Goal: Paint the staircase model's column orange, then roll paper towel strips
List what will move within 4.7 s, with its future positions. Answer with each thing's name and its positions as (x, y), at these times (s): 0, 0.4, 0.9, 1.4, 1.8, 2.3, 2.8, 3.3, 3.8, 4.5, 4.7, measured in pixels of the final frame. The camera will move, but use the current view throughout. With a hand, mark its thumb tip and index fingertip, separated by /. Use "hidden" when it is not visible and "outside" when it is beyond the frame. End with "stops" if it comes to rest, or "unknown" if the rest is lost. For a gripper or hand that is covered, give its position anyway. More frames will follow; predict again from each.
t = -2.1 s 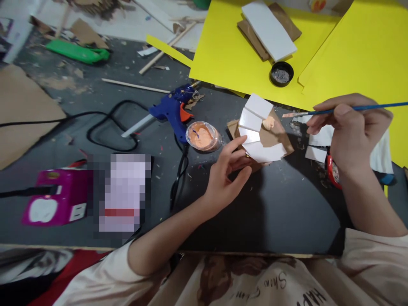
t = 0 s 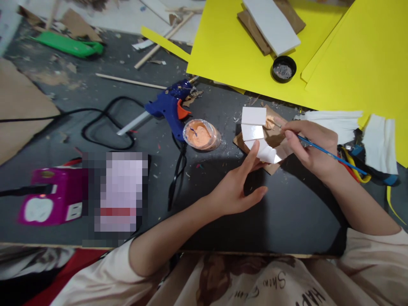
blue paintbrush: (317, 147) (323, 145) (326, 143) (315, 152) (315, 152) (314, 157) (309, 152) (314, 154) (305, 159) (302, 158) (307, 158)
right hand: (288, 133)/(280, 133) (289, 134)/(282, 135) (289, 136)/(282, 134) (288, 141)/(280, 142) (289, 141)/(283, 142) (287, 145)/(283, 149) (285, 141)/(278, 143) (287, 142)/(282, 144) (281, 143)/(275, 147) stops

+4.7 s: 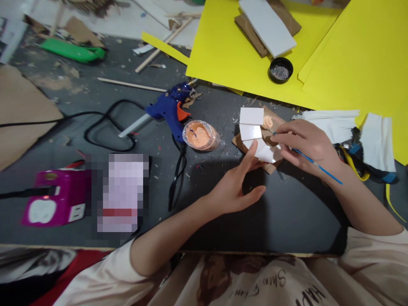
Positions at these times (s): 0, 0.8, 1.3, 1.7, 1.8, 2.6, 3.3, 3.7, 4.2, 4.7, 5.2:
blue paintbrush: (305, 156) (302, 155) (308, 155) (318, 149) (323, 148) (315, 154) (322, 137) (322, 129) (324, 133) (328, 135) (316, 142)
right hand: (279, 145)/(271, 145) (280, 142)/(271, 145) (279, 147)/(273, 149) (286, 144)/(282, 148) (288, 144)/(281, 147) (284, 146)/(278, 149) (293, 136)/(282, 135) (296, 126)/(286, 125) (294, 130)/(286, 131) (292, 129)/(285, 132) (286, 133)/(277, 132)

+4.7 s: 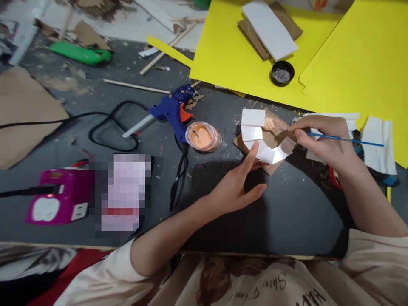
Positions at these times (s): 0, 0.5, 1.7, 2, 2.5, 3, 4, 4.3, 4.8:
blue paintbrush: (328, 137) (317, 144) (325, 142) (325, 135) (324, 130) (340, 126) (319, 121) (300, 100) (323, 148)
spiral staircase model on cardboard base: (263, 140) (263, 140) (263, 140) (263, 140) (263, 140) (264, 140) (270, 139) (258, 118) (254, 112)
left hand: (264, 188)/(258, 140) (264, 189)/(257, 140) (263, 187)/(257, 140) (264, 186)/(257, 140) (264, 186)/(257, 140) (262, 181)/(259, 141) (256, 176)/(243, 137) (261, 176)/(265, 153) (259, 173)/(260, 146)
right hand: (293, 131)/(286, 134) (287, 135)/(278, 133) (293, 135)/(286, 138) (294, 131)/(286, 129) (295, 126)/(288, 124) (301, 118)/(296, 116) (287, 131)/(288, 100) (269, 114)/(274, 79) (311, 134)/(303, 129)

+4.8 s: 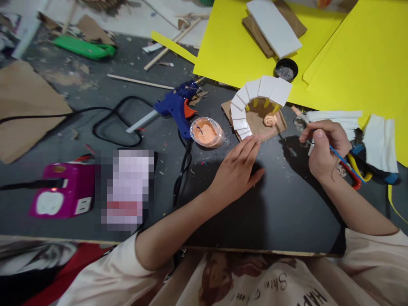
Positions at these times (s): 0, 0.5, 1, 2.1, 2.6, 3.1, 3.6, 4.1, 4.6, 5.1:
blue paintbrush: (326, 144) (306, 150) (305, 152) (310, 152) (309, 152) (306, 148) (301, 148) (310, 148) (306, 142) (306, 151)
left hand: (262, 170)/(263, 143) (260, 169)/(262, 141) (260, 169)/(263, 141) (260, 168)/(259, 141) (264, 174)/(271, 156) (264, 173)/(270, 156) (264, 173)/(269, 156) (263, 173)/(268, 155) (264, 174)/(268, 156) (262, 171)/(269, 153)
right hand: (314, 131)/(306, 126) (288, 139)/(284, 140) (288, 139)/(284, 142) (291, 138)/(287, 138) (292, 139)/(286, 142) (289, 136)/(283, 137) (283, 138)/(277, 137) (292, 134)/(287, 133) (289, 132)/(285, 131) (290, 137)/(284, 135)

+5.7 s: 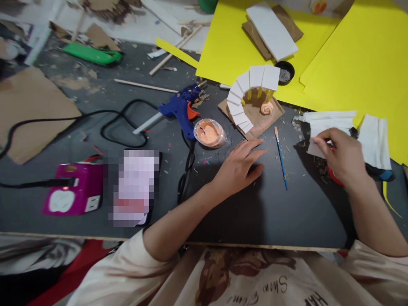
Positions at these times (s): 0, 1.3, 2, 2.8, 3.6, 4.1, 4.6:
white paper towel sheet: (330, 126) (257, 166) (258, 180) (255, 193) (254, 183) (268, 178) (266, 196)
small paper towel scrap: hidden (261, 129) (268, 146) (279, 148) (296, 89) stops
left hand: (262, 164)/(267, 153) (259, 155)/(247, 157) (270, 169)/(259, 166) (266, 167)/(262, 175) (260, 157)/(259, 167) (260, 161)/(254, 162) (257, 154)/(253, 159)
right hand: (313, 140)/(314, 143) (276, 161)/(274, 151) (265, 154)/(270, 156) (277, 141)/(280, 146) (293, 134)/(297, 145) (278, 165)/(285, 168) (278, 182)/(272, 169)

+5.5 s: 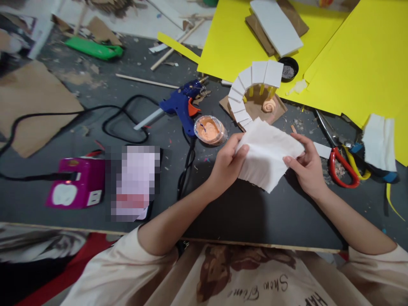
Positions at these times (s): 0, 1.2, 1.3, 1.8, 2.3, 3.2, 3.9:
white paper towel sheet: (268, 156) (270, 164) (270, 164) (269, 163) (269, 162) (269, 163) (269, 151)
left hand: (251, 144)/(252, 140) (258, 167)/(270, 157) (260, 169)/(271, 153) (265, 182)/(262, 150) (255, 173)/(256, 150) (253, 158)/(243, 177) (270, 156)/(278, 145)
right hand: (281, 156)/(289, 137) (285, 156)/(286, 138) (286, 159)/(285, 139) (269, 181)/(276, 149) (278, 179)/(284, 149) (276, 147)/(278, 142) (282, 143)/(285, 136)

